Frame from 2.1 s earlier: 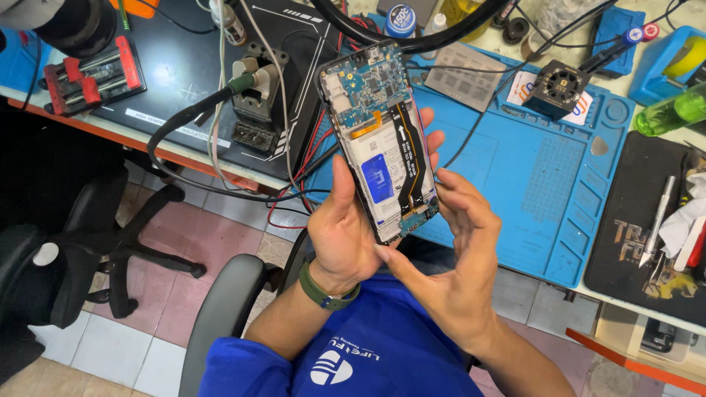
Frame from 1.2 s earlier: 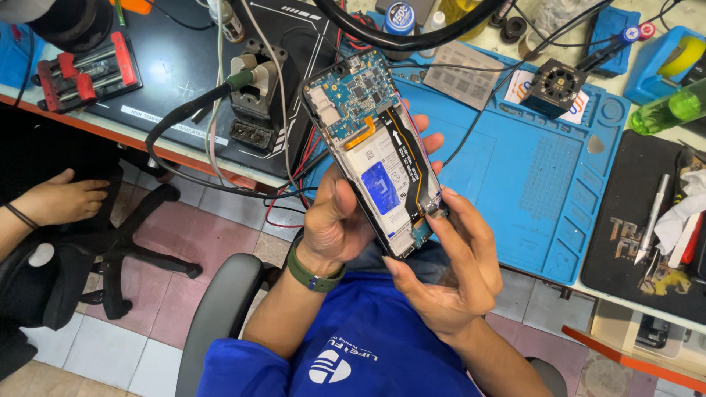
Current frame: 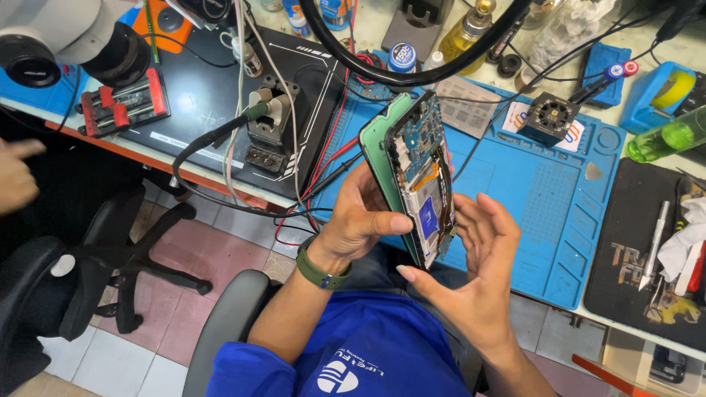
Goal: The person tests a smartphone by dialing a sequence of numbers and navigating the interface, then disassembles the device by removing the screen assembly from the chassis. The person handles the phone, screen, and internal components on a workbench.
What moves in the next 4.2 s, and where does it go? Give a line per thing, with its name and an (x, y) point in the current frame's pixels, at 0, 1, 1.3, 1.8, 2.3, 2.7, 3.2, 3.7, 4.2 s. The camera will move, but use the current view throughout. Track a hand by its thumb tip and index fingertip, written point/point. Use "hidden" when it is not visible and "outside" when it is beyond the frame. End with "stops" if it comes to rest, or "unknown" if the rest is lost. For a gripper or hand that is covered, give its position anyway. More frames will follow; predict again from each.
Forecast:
opened phone chassis with circuit board: (424, 179) (609, 186) (547, 218) (519, 224) (506, 197) stops
green-backed phone screen assembly: (383, 165) (424, 164) (428, 178) (442, 197) (462, 239) (437, 251) (428, 270) (586, 254) (561, 250)
thin black cable: (466, 163) (466, 163) (466, 163) (466, 163) (466, 163) (466, 163) (466, 163) (394, 183) (380, 162)
left hand: (410, 227)/(427, 143) (388, 158)/(443, 140) (440, 199)/(446, 171) (416, 193)/(446, 195) (444, 243)/(462, 233) (439, 234)/(439, 227) (435, 225)/(428, 231) (385, 189)/(376, 184) (357, 166)/(359, 165)
right hand: (404, 269)/(480, 199) (555, 250)/(649, 231) (522, 262)/(595, 247) (503, 264)/(563, 243) (499, 227)/(532, 191) (473, 219)/(471, 224) (460, 249)/(456, 250) (610, 264)/(603, 259) (582, 259)/(573, 260)

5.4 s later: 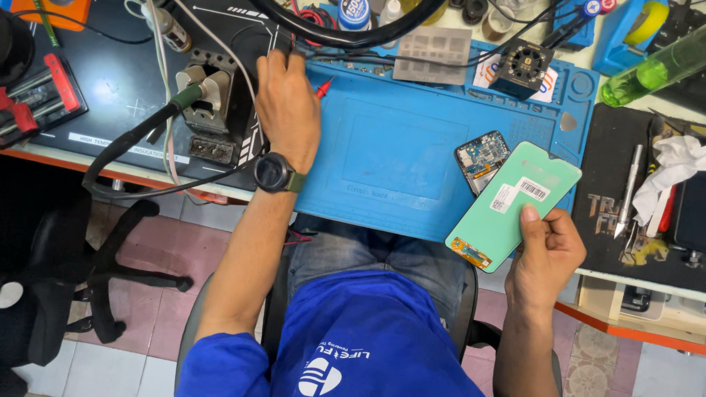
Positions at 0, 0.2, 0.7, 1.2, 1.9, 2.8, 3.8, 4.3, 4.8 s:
green-backed phone screen assembly: (513, 206) (503, 206) (510, 199) (494, 196) (466, 191) (437, 166) (470, 132) (460, 177) (412, 180)
thin black cable: (314, 57) (306, 60) (303, 78) stops
left hand: (297, 78)/(300, 56) (311, 89)/(307, 71) (312, 182)/(310, 169) (273, 211)/(241, 207) (272, 215)/(227, 199) (393, 184)/(379, 146) (477, 126)/(499, 112) (459, 181)/(475, 174) (428, 195)/(423, 159)
right hand: (531, 210)/(528, 207) (519, 209)/(517, 205) (526, 202)/(524, 201) (511, 200)/(508, 203) (483, 190)/(478, 188) (454, 163)/(447, 158) (485, 166)/(483, 155) (493, 174)/(511, 167) (567, 181)/(562, 180)

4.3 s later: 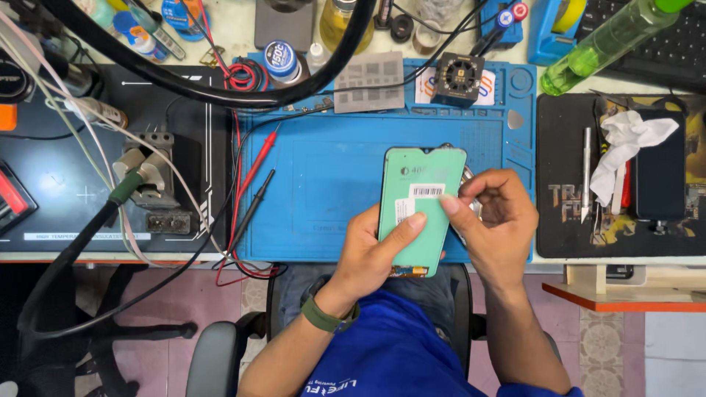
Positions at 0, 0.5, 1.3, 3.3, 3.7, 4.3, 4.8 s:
green-backed phone screen assembly: (418, 210) (374, 219) (361, 242) (395, 93) (397, 108) (425, 140) (382, 175)
left hand: (416, 216)/(433, 203) (392, 231)/(380, 194) (319, 229)/(376, 193) unknown
right hand: (449, 201)/(465, 190) (525, 188)/(520, 186) (359, 211)/(404, 88) (421, 102)/(415, 95) (424, 112)/(420, 85) (443, 155)/(440, 130) (402, 183)/(403, 162)

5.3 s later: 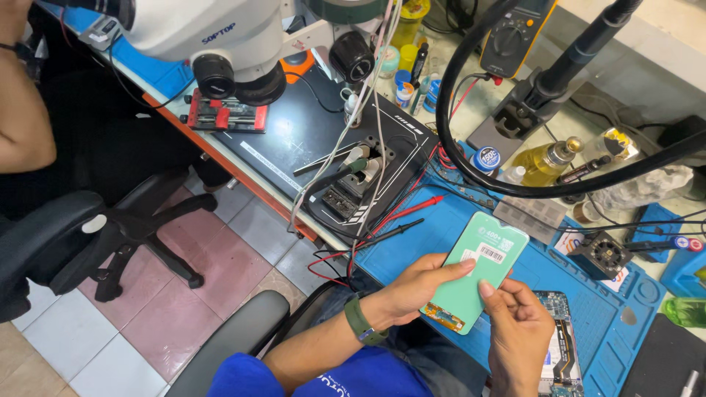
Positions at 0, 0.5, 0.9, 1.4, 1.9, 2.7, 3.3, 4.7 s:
green-backed phone screen assembly: (474, 272) (507, 278) (486, 274) (472, 267) (451, 255) (449, 261) (442, 263) (461, 283)
small metal opening pick: (629, 316) (629, 316) (629, 316) (629, 316) (629, 316) hidden hidden (645, 313)
left hand: (466, 262)/(484, 272) (498, 270)/(513, 282) (488, 263)/(504, 276) (476, 261)/(481, 257) (453, 251)/(451, 234) (448, 263)/(449, 236) (440, 266)/(439, 240) (459, 287)/(454, 259)
right hand: (486, 288)/(490, 277) (515, 296)/(513, 286) (556, 361)/(578, 354) unknown

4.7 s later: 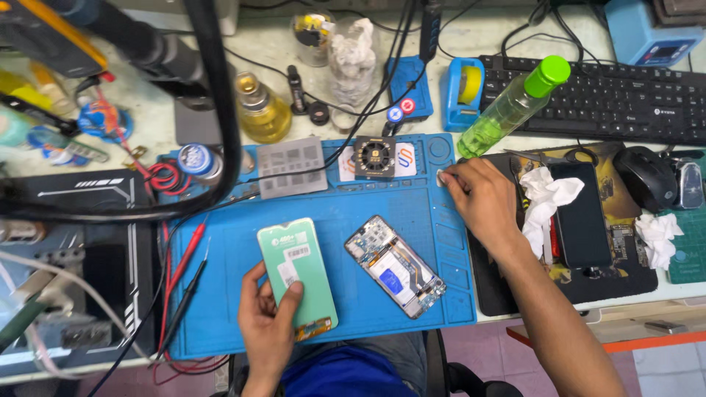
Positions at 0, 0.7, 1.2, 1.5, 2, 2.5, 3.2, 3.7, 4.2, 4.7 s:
green-backed phone screen assembly: (297, 280) (296, 283) (289, 284) (290, 284) (291, 284) (293, 282) (291, 284) (286, 286) (274, 290) (278, 286)
small metal opening pick: (441, 176) (442, 174) (444, 174) hidden hidden hidden (435, 151) stops
left hand: (295, 287)/(275, 263) (294, 284)/(280, 257) (287, 288)/(272, 260) (287, 289)/(273, 260) (290, 287)/(276, 259) (292, 289)/(277, 259) (289, 291)/(274, 260) (283, 293)/(266, 265) (275, 298)/(257, 269) (276, 294)/(258, 265)
right hand: (442, 179)/(446, 175) (440, 185)/(449, 180) (439, 192)/(448, 185) (445, 163)/(455, 165) (420, 124)/(420, 119) (373, 113)/(394, 88) (431, 155)/(433, 131) (404, 295)/(429, 250) (386, 303)/(417, 253) (390, 294)/(427, 244)

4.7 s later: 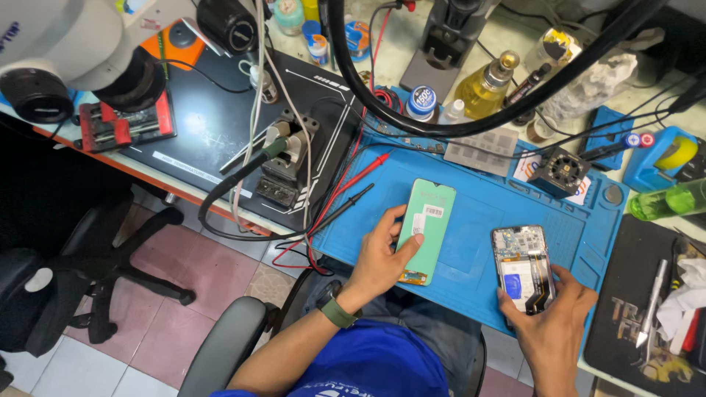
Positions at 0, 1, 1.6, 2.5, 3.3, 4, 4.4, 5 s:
opened phone chassis with circuit board: (523, 276) (516, 256) (472, 253) (481, 290) (471, 286) (391, 258) (395, 254) (404, 247)
green-backed phone screen assembly: (425, 232) (407, 219) (415, 214) stops
left hand: (419, 237)/(411, 207) (404, 225)/(390, 182) (476, 269)/(474, 240) (480, 303)/(482, 275) (485, 307)/(478, 243) (413, 288)/(400, 237) (413, 288)/(401, 234) (419, 290)/(409, 237)
right hand: (500, 295)/(560, 270) (495, 281)/(558, 251) (499, 287)/(518, 255) (511, 274)/(510, 268) (495, 275)/(496, 268) (411, 247)/(409, 237) (411, 249)/(410, 236) (428, 231)/(424, 234)

